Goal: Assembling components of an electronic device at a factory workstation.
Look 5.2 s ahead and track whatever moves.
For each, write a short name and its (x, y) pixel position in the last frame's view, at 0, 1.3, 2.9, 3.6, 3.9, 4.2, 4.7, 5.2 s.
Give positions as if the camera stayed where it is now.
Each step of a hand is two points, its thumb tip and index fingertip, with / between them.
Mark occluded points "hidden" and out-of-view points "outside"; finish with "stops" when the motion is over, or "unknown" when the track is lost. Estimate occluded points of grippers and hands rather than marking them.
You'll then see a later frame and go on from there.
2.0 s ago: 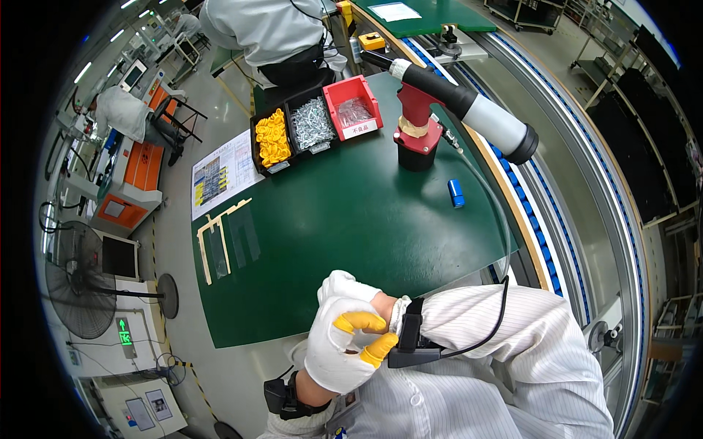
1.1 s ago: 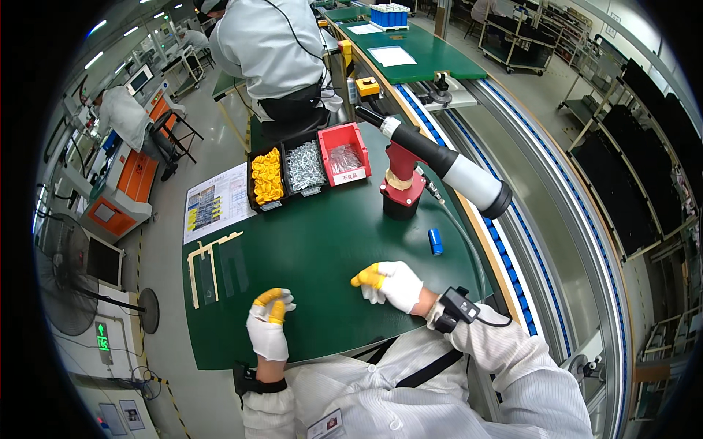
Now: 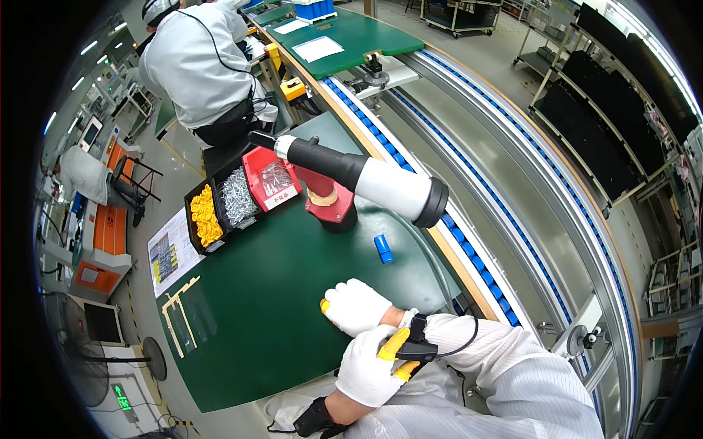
left hand: (414, 365)/(403, 336) (406, 376)/(400, 349) (445, 348)/(412, 306) (429, 320)/(404, 293) (393, 328)/(387, 303) (339, 315)/(333, 295) (310, 310)/(309, 303) (333, 314)/(328, 298)
right hand: (335, 317)/(338, 313) (328, 298)/(329, 291) (340, 302)/(345, 299) (340, 307)/(335, 301) (336, 313)/(339, 297) (341, 312)/(341, 300) (331, 304)/(329, 297) (331, 350)/(318, 346)

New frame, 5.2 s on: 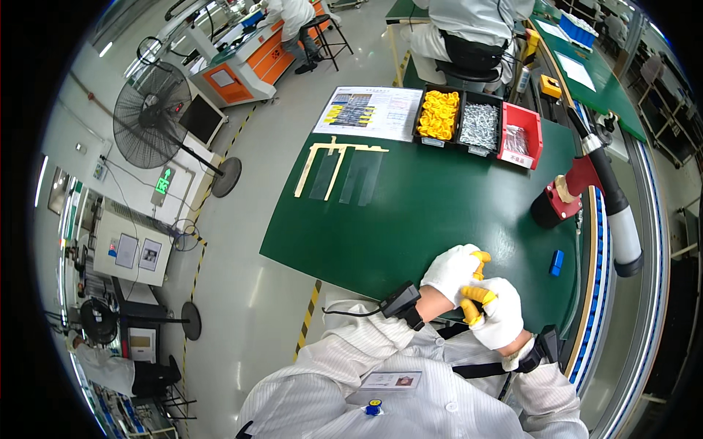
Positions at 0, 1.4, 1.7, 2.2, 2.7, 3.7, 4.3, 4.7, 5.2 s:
left hand: (480, 276)/(484, 261) (489, 280)/(490, 274) (487, 281)/(486, 274) (487, 278)/(486, 272) (487, 279)/(487, 272) (488, 281)/(486, 273) (469, 282)/(473, 275) (484, 278)/(484, 272) (489, 266)/(492, 259)
right hand: (464, 302)/(465, 291) (436, 360)/(429, 340) (461, 348)/(464, 332) (467, 332)/(471, 326) (449, 354)/(448, 334) (427, 337)/(419, 308) (430, 321)/(410, 301) (419, 336)/(402, 313) (397, 338)/(385, 306)

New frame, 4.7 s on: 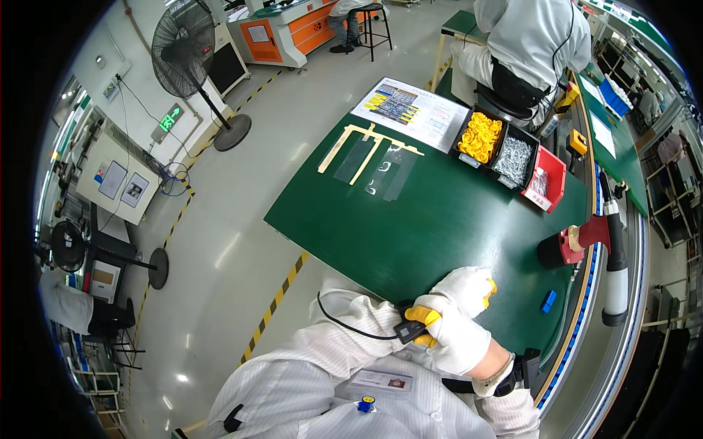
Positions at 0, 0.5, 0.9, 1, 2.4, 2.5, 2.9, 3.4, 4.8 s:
left hand: (478, 300)/(480, 295) (489, 290)/(493, 285) (471, 231)/(475, 227) (466, 228)/(471, 224) (466, 253)/(469, 245) (465, 260)/(468, 253) (459, 267)/(456, 261) (449, 270)/(450, 260) (310, 165)/(300, 166)
right hand: (419, 342)/(412, 317) (397, 339)/(396, 306) (415, 314)/(425, 299) (413, 312)/(423, 298) (425, 299)/(424, 297) (423, 300)/(425, 295) (402, 306)/(413, 288) (393, 309)/(410, 297) (491, 298)/(493, 298)

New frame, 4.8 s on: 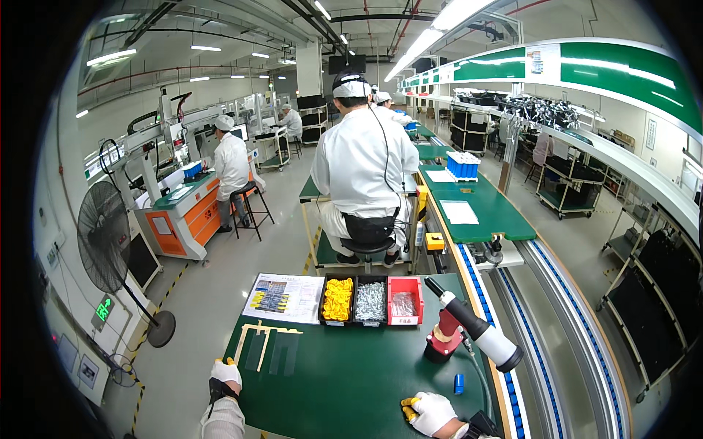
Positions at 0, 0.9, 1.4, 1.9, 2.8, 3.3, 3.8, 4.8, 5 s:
left hand: (227, 360)/(221, 362) (221, 357)/(221, 364) (213, 354)/(216, 362) (225, 358)/(225, 363) stops

